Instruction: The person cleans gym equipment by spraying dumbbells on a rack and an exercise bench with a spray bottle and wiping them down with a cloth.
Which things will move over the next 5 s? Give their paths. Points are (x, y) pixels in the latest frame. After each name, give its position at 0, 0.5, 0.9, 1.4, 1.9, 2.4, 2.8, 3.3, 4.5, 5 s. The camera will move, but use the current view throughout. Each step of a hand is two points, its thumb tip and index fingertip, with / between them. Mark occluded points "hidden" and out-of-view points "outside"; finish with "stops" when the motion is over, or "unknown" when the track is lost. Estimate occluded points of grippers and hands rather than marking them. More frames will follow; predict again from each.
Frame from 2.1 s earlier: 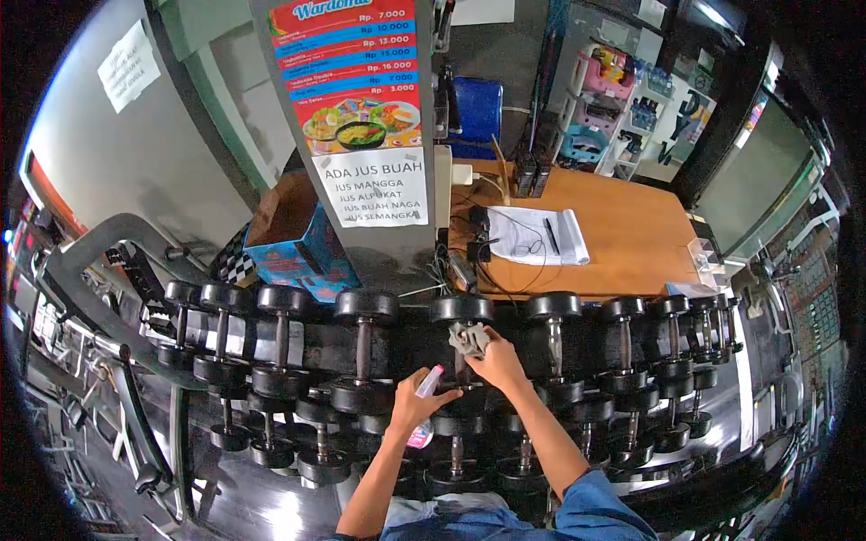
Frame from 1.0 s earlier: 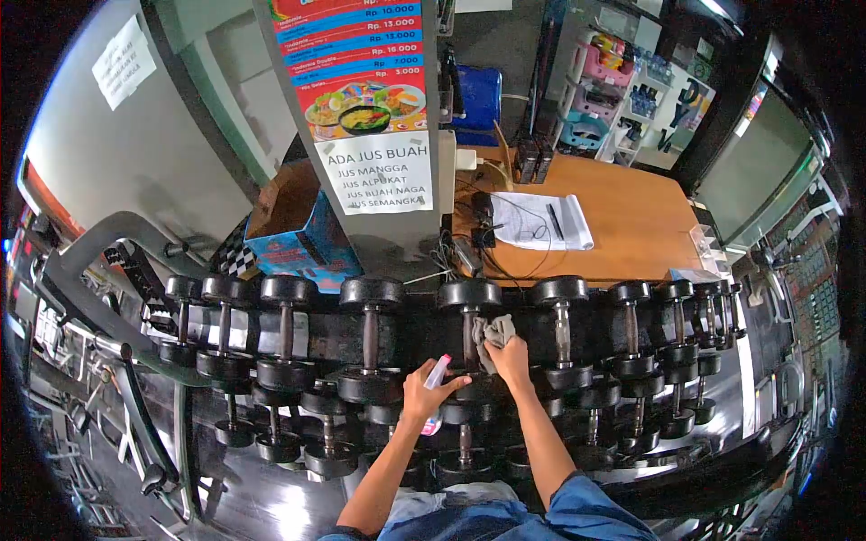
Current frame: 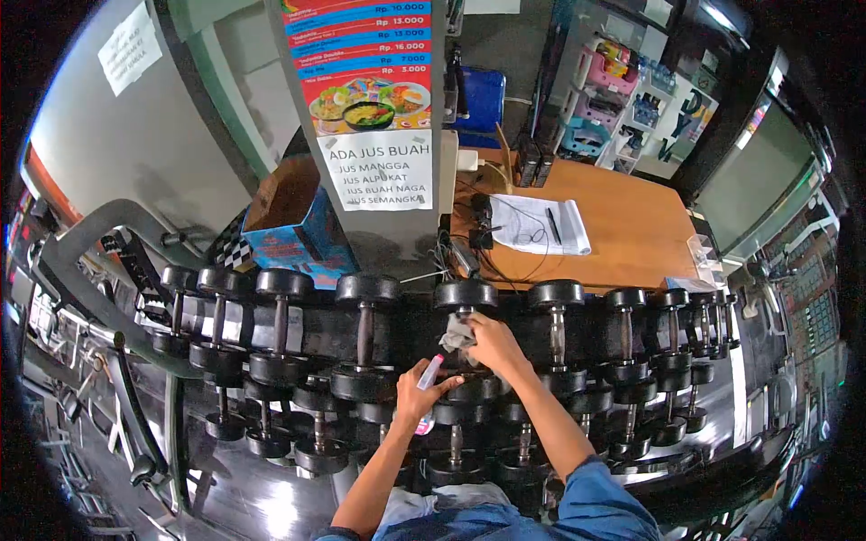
clear spray bottle with pink nozzle: (426, 400) (424, 398) (421, 398) (421, 359) (425, 338) (424, 338) (426, 334) (423, 336) (422, 337) (397, 329)
grey cleaning cloth: (459, 335) (449, 348) (458, 348) (501, 331) (498, 331) (463, 291) (505, 288) (510, 298) (463, 291) (467, 300)
left hand: (463, 380)/(436, 375) (460, 380)/(437, 375) (461, 382)/(437, 376) (450, 315)/(441, 317) (455, 295)/(449, 298) (427, 292)/(426, 289) (451, 296)/(437, 299) (453, 293)/(435, 302) (435, 293)/(424, 293) (402, 285)/(401, 288)
right hand: (462, 341)/(465, 322) (461, 357)/(458, 343) (461, 369)/(470, 355) (489, 324)/(502, 319) (490, 327)/(498, 322) (451, 293)/(457, 278) (492, 285)/(503, 283) (497, 294)/(506, 291) (449, 290)/(455, 285) (419, 287)/(423, 292)

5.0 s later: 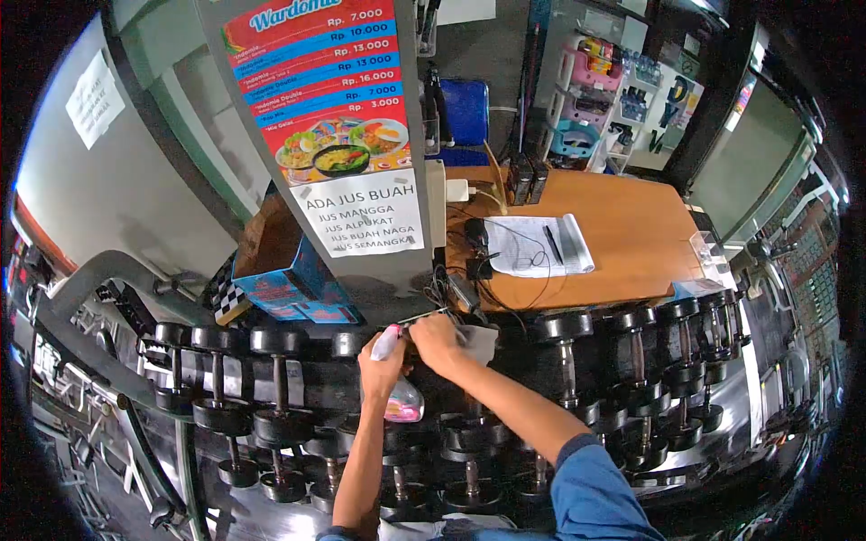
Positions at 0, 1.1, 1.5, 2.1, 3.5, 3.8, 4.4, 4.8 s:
clear spray bottle with pink nozzle: (399, 385) (427, 385) (426, 385) (426, 383) (423, 493) (453, 526) outside (533, 538)
grey cleaning cloth: (470, 344) (454, 305) (488, 316) (500, 321) (486, 396) (517, 451) (594, 528) (624, 491)
left hand: (399, 339)/(398, 341) (455, 343)/(433, 339) (455, 342)/(434, 343) (457, 340)/(435, 336) (449, 456)/(445, 455) (482, 495)/(478, 487) outside (576, 506)/(561, 507)
right hand: (418, 335)/(422, 339) (447, 325)/(462, 310) (477, 326)/(491, 304) (483, 323)/(498, 314) (489, 395)/(487, 379) (527, 449)/(530, 424) (610, 526)/(611, 503) (637, 499)/(639, 464)

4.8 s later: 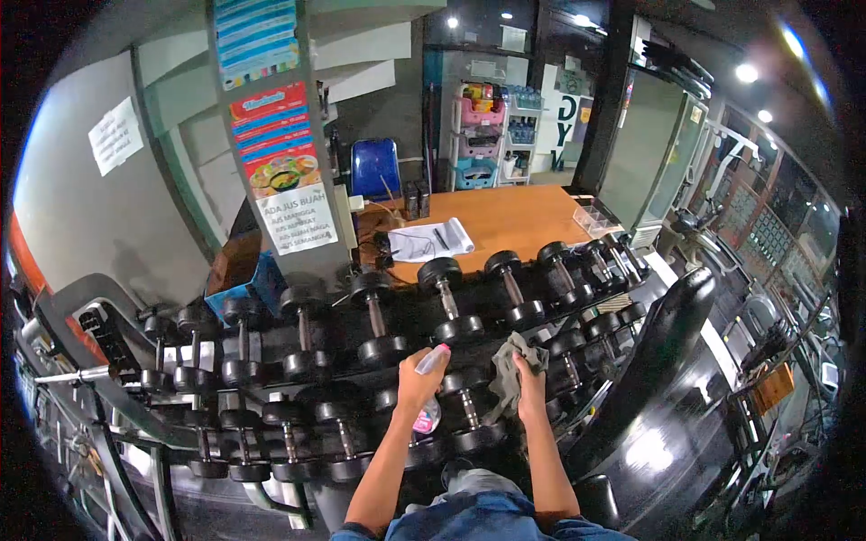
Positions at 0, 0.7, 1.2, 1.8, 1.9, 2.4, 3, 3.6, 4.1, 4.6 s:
clear spray bottle with pink nozzle: (428, 398) (437, 365) (435, 365) (431, 364) (430, 364) (432, 364) (411, 366) (407, 366) (408, 366) (433, 359)
grey cleaning cloth: (514, 367) (490, 332) (488, 321) (491, 323) (487, 342) (480, 321) (465, 329) (469, 336) (472, 344) (471, 355)
left hand: (448, 353)/(443, 365) (458, 322)/(452, 336) (452, 332)/(430, 333) (450, 333)/(430, 335) (450, 334)/(430, 335) (451, 334)/(429, 337) (411, 336)/(407, 335) (411, 331)/(407, 328) (417, 331)/(413, 332) (454, 326)/(438, 334)
right hand: (515, 355)/(528, 352) (484, 327)/(490, 330) (477, 319)/(487, 313) (483, 321)/(487, 320) (484, 342)/(489, 337) (475, 323)/(481, 319) (435, 334)/(433, 331) (435, 336)/(439, 336) (461, 337)/(472, 329) (464, 350)/(470, 347)

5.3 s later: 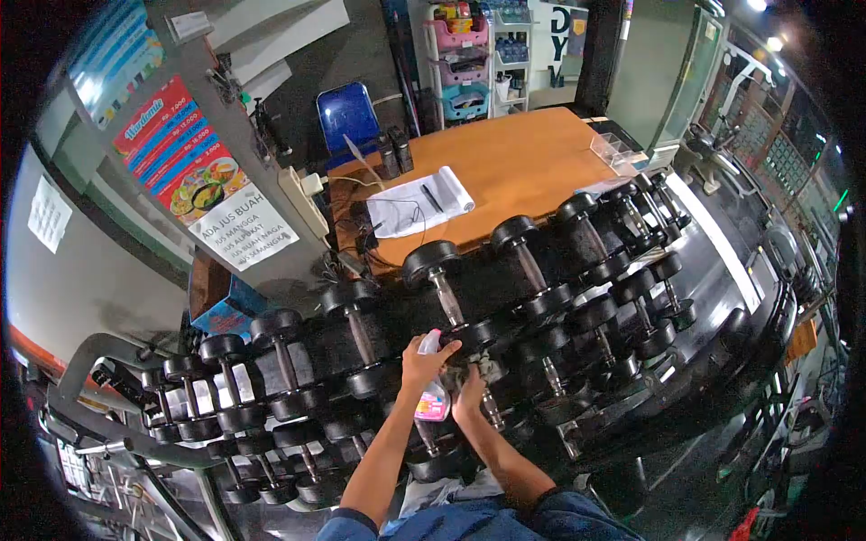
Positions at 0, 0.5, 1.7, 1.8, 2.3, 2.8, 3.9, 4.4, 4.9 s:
clear spray bottle with pink nozzle: (432, 387) (429, 385) (432, 362) (432, 361) (435, 358) (435, 367) (434, 364) (413, 320) (405, 309)
grey cleaning cloth: (479, 371) (476, 371) (524, 335) (524, 329) (453, 278) (433, 281) (461, 279) (478, 304) (455, 247)
left hand: (459, 343)/(437, 349) (460, 342)/(437, 347) (449, 312)/(442, 315) (449, 310)/(442, 313) (451, 316)/(432, 313) (461, 333)/(438, 331) (461, 331)/(439, 337) (429, 273)/(421, 273) (407, 264)/(399, 265)
right hand: (472, 362)/(461, 357) (466, 366)/(462, 361) (521, 330)/(530, 317) (514, 326)/(520, 312) (454, 288)/(454, 271) (445, 287)/(445, 281) (455, 284)/(461, 279) (479, 311)/(478, 291) (444, 253)/(452, 243)

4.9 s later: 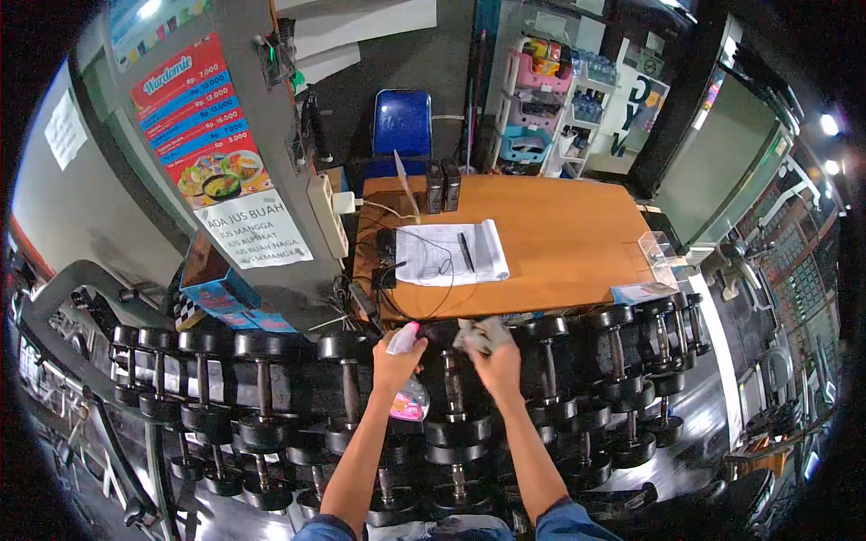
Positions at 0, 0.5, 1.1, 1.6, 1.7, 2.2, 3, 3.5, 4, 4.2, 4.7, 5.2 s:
clear spray bottle with pink nozzle: (407, 384) (410, 384) (411, 384) (401, 391) (392, 396) (384, 399) (400, 413) (396, 438) (384, 479) (382, 492) (430, 513) (495, 474)
grey cleaning cloth: (482, 337) (494, 342) (492, 344) (465, 336) (459, 341) (440, 341) (458, 369) (499, 359) (450, 367) (466, 412) (542, 473) (592, 447)
left hand: (424, 339)/(415, 333) (429, 336)/(416, 345) (429, 338)/(416, 335) (400, 347)/(389, 339) (387, 352)/(381, 346) (374, 353)/(378, 353) (404, 363)/(407, 364) (409, 390)/(413, 386) (400, 434)/(406, 430) (397, 450)/(403, 443) (472, 485)/(474, 478) (541, 439)/(537, 436)
right hand: (468, 340)/(479, 330) (486, 333)/(490, 343) (486, 331)/(496, 342) (412, 337)/(412, 330) (400, 340)/(401, 337) (441, 347)/(434, 334) (465, 371)/(449, 364) (492, 358)/(501, 350) (444, 374)/(454, 363) (473, 399)/(480, 388) (542, 464)/(557, 449) (586, 436)/(591, 425)

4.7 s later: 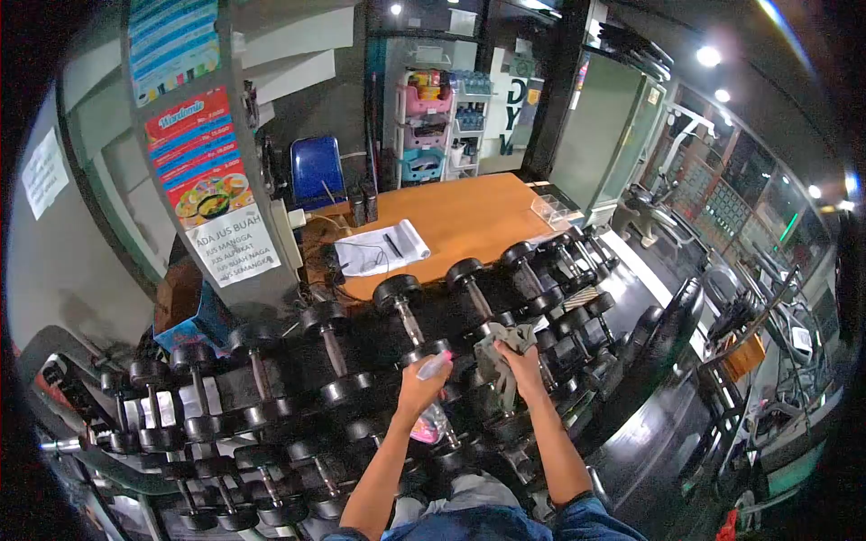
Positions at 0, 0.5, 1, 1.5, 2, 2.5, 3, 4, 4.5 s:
clear spray bottle with pink nozzle: (429, 407) (468, 375) (474, 362) (465, 361) (463, 363) (463, 360) (466, 354) (461, 361) (462, 361)
grey cleaning cloth: (502, 354) (533, 329) (532, 337) (512, 317) (525, 328) (521, 318) (505, 328) (487, 356) (499, 353)
left hand: (449, 362)/(449, 364) (490, 334)/(488, 337) (490, 325)/(488, 332) (479, 328)/(473, 325) (480, 328)/(473, 328) (481, 330)/(474, 331) (466, 318)/(467, 321) (469, 323)/(472, 329) (475, 326)/(477, 329)
right hand: (496, 340)/(505, 335) (522, 320)/(525, 315) (524, 336)/(529, 330) (505, 322)/(511, 311) (515, 326)/(520, 323) (516, 318)/(519, 310) (499, 336)/(503, 324) (484, 358)/(489, 349) (492, 348)/(501, 345)

